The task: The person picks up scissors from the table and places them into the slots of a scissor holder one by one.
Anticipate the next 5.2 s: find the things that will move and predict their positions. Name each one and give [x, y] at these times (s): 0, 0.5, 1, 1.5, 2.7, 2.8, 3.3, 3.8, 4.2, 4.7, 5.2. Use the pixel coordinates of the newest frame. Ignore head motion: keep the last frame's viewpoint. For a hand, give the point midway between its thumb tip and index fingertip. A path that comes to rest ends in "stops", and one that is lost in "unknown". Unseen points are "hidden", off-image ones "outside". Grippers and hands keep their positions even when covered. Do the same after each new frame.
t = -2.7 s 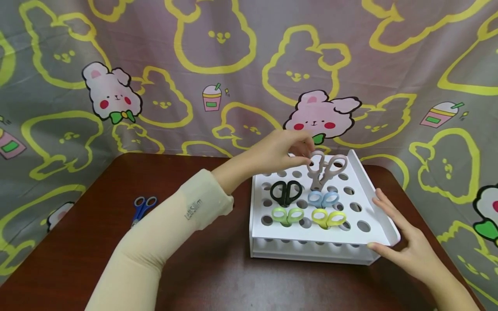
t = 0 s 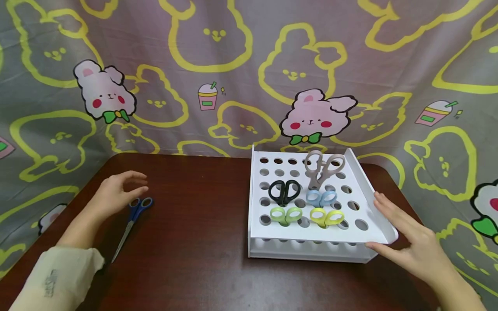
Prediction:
dark blue-handled scissors: [132, 219] [132, 219] [134, 220] [134, 220] [140, 218] [141, 217] [143, 215] [153, 210] [161, 207] [173, 204] [184, 199]
left hand: [146, 183] [141, 196] [142, 203] [142, 203] [150, 201] [150, 199] [153, 196] [162, 191] [169, 189] [182, 186] [192, 181]

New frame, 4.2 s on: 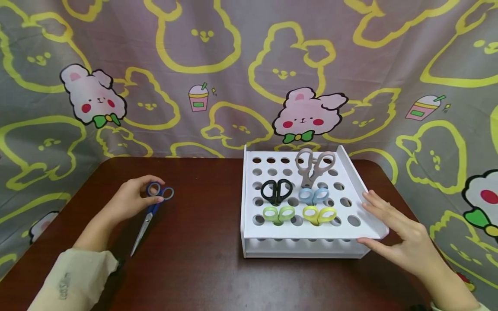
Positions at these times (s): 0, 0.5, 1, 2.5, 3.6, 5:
dark blue-handled scissors: [151, 211] [163, 207] [173, 202] [205, 162] [228, 144] [264, 159]
left hand: [162, 192] [174, 189] [185, 183] [206, 143] [224, 125] [263, 145]

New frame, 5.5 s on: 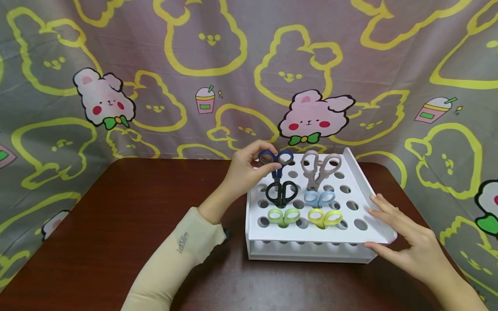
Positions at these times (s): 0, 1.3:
left hand: [278, 160] [280, 171]

